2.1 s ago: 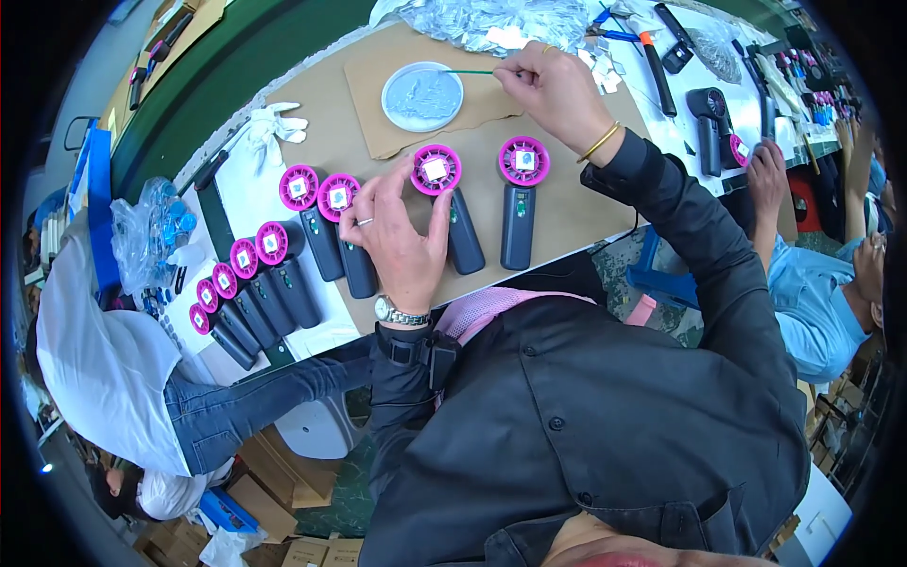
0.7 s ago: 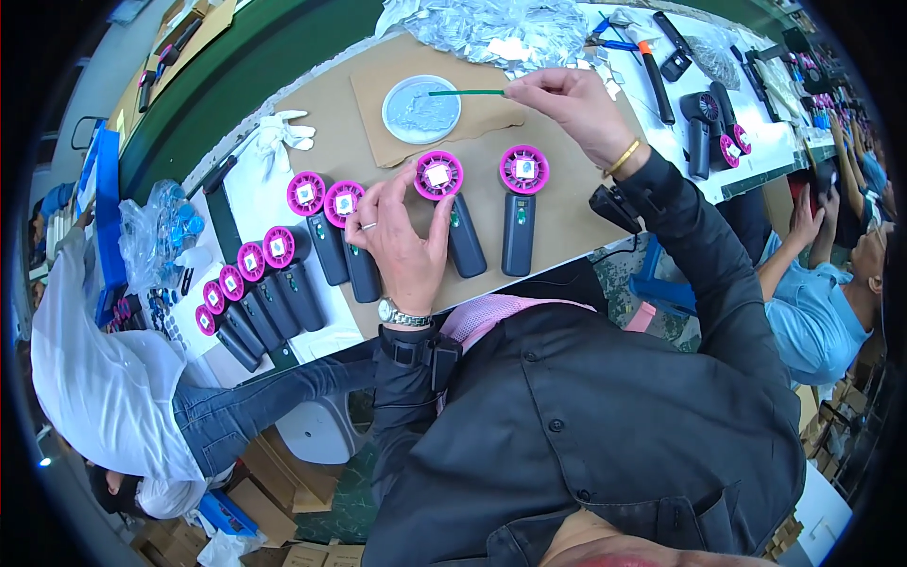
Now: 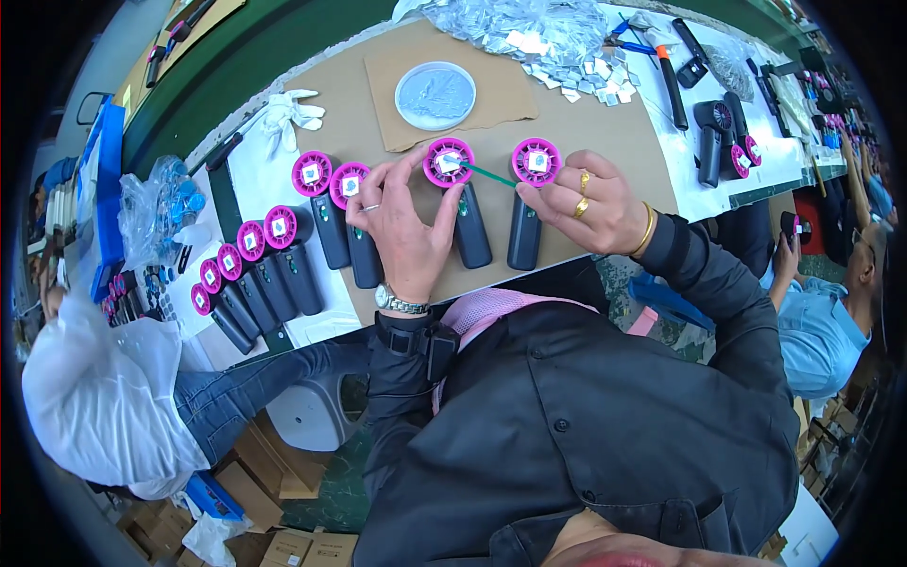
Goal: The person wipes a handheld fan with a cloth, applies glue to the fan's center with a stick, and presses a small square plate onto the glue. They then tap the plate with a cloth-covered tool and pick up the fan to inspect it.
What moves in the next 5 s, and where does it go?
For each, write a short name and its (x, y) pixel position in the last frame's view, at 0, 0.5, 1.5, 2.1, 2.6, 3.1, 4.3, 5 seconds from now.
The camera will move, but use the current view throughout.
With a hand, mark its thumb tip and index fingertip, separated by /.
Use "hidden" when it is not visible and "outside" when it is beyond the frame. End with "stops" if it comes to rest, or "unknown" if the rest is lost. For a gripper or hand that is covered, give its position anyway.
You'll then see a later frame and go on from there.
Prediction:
green glue stick: (489, 174) (490, 183) (477, 83) stops
pink and black handheld fan: (463, 207) (463, 207) (461, 204) (461, 204) (452, 203) (412, 227) (362, 234) (388, 222)
pink and black handheld fan: (530, 203) (530, 203) (530, 203) (530, 203) (530, 202) (469, 221) (406, 226) (419, 213)
pink and black handheld fan: (359, 231) (359, 231) (359, 231) (359, 231) (359, 231) (359, 231) (321, 239) (340, 229)
left hand: (460, 190)/(424, 149) (460, 190)/(424, 150) (455, 195)/(408, 160) (490, 213)/(409, 180) (478, 210)/(409, 170) (431, 226)/(374, 198) (353, 248)/(299, 238) (439, 215)/(442, 215)
right hand: (546, 201)/(528, 188) (545, 214)/(531, 203) (520, 93)/(506, 80) (572, 173)/(594, 173) (522, 223)/(562, 196) (475, 239)/(501, 206) (405, 254)/(408, 187) (651, 183)/(664, 199)

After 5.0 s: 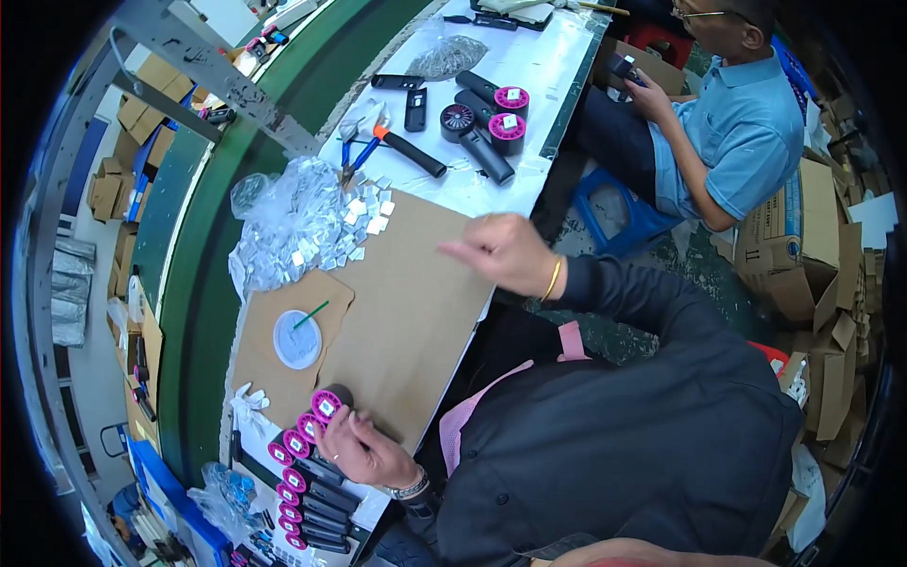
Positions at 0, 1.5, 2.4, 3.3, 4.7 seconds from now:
pink and black handheld fan: (490, 92) hidden (500, 106) (427, 191) (388, 371)
pink and black handheld fan: (486, 116) (486, 116) (498, 128) (411, 242) (400, 343)
all-black handheld fan: (475, 142) (443, 120) (404, 109) stops
left hand: (347, 420)/(352, 416) (366, 381)/(362, 378) (369, 378)/(363, 376) (379, 372)/(368, 370) (390, 401)/(369, 387)
right hand: (446, 256)/(472, 248) (421, 104)/(425, 68) (469, 128)/(464, 61) (449, 210)/(396, 207) (455, 376)/(431, 405)

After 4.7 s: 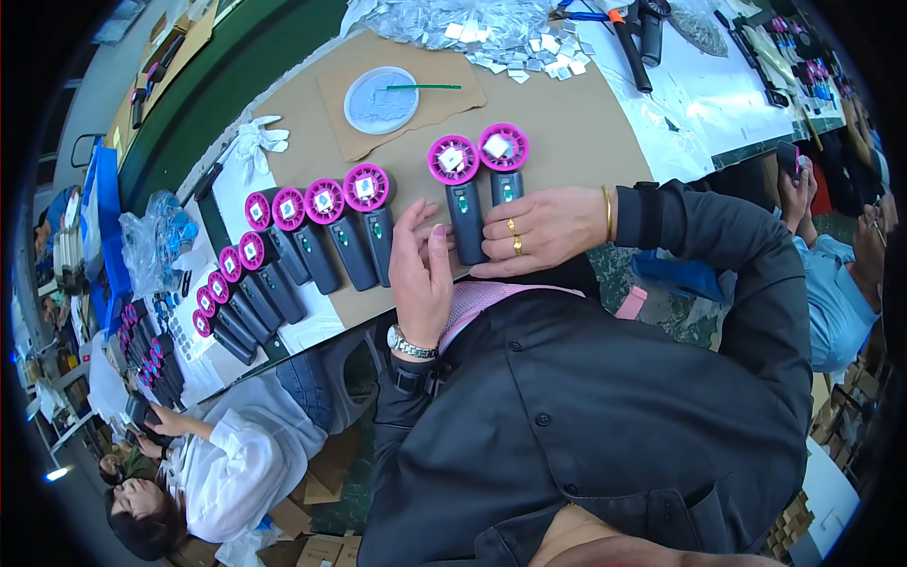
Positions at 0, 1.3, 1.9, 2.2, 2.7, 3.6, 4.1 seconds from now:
pink and black handheld fan: (462, 198) (434, 203) stops
pink and black handheld fan: (506, 181) (476, 187) (477, 210) stops
pink and black fan with round center plate: (142, 417) (142, 417) (142, 417) (142, 417) (531, 87) (568, 135) (539, 158)
left hand: (434, 229)/(421, 200) (482, 261)/(467, 215) (485, 262)/(474, 222) (480, 258)/(466, 218) (473, 259)/(459, 221) (464, 215)/(443, 173) (485, 185)/(456, 135)
right hand: (517, 255)/(476, 264) (501, 208)/(493, 168) (511, 183)/(507, 148) (525, 90)/(522, 70) (587, 33)/(552, 29) (629, 91)/(613, 68) (610, 121)/(605, 86)

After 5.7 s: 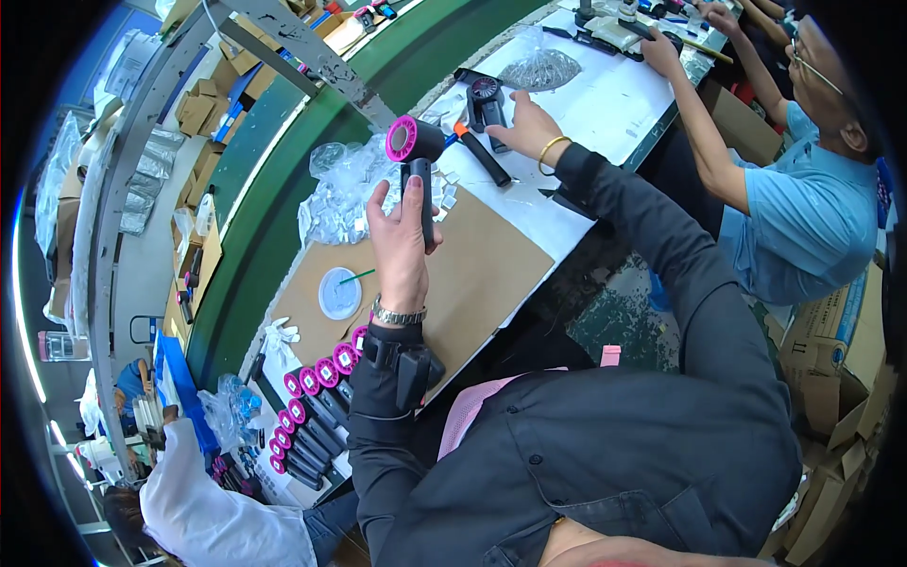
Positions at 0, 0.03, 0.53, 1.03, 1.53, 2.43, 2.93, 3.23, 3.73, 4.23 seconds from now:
all-black handheld fan: (490, 111) (489, 109) (494, 109) (484, 93) (493, 81) (482, 87) stops
pink and black fan with round center plate: (417, 167) (415, 163) (436, 119) (435, 104) (453, 89) (366, 300) (353, 352) stops
left hand: (420, 182)/(390, 184) (421, 177)/(391, 180) (458, 128)/(418, 134) (456, 103)/(424, 114) (471, 88)/(435, 98) (317, 356)/(342, 312) (307, 415)/(325, 373) (308, 411)/(328, 370) stops
right hand: (486, 126)/(510, 104) (485, 126)/(511, 101) (481, 124)/(519, 86) (488, 110)/(516, 66) (500, 85)/(518, 63) (317, 265)/(323, 246) (292, 337)/(295, 319) stops

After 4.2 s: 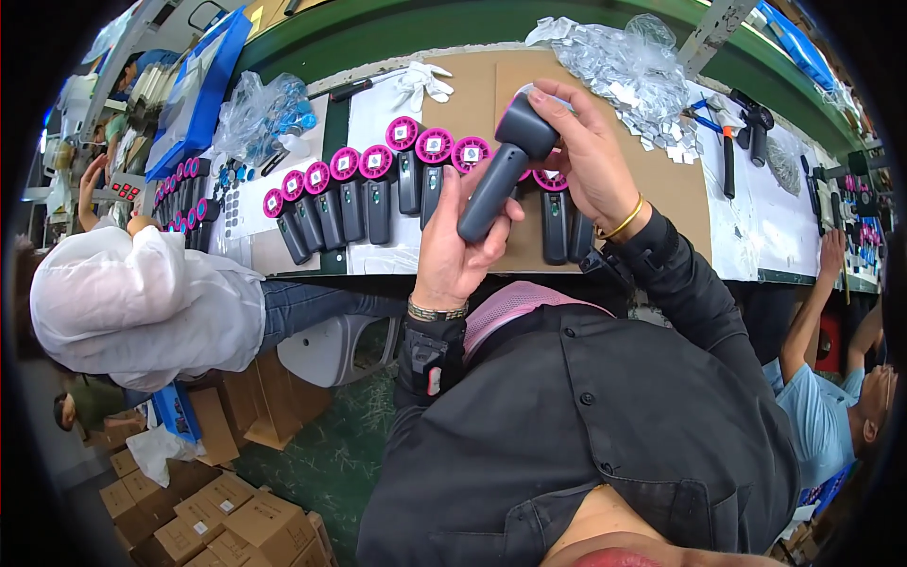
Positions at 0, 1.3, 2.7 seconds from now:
pink and black fan with round center plate: (509, 162) (606, 153) (744, 111)
left hand: (453, 175)/(493, 157) (580, 193)/(519, 121) (461, 163)/(459, 142)
right hand: (543, 90)/(529, 88) (683, 100)/(624, 82) (729, 114)/(771, 115)

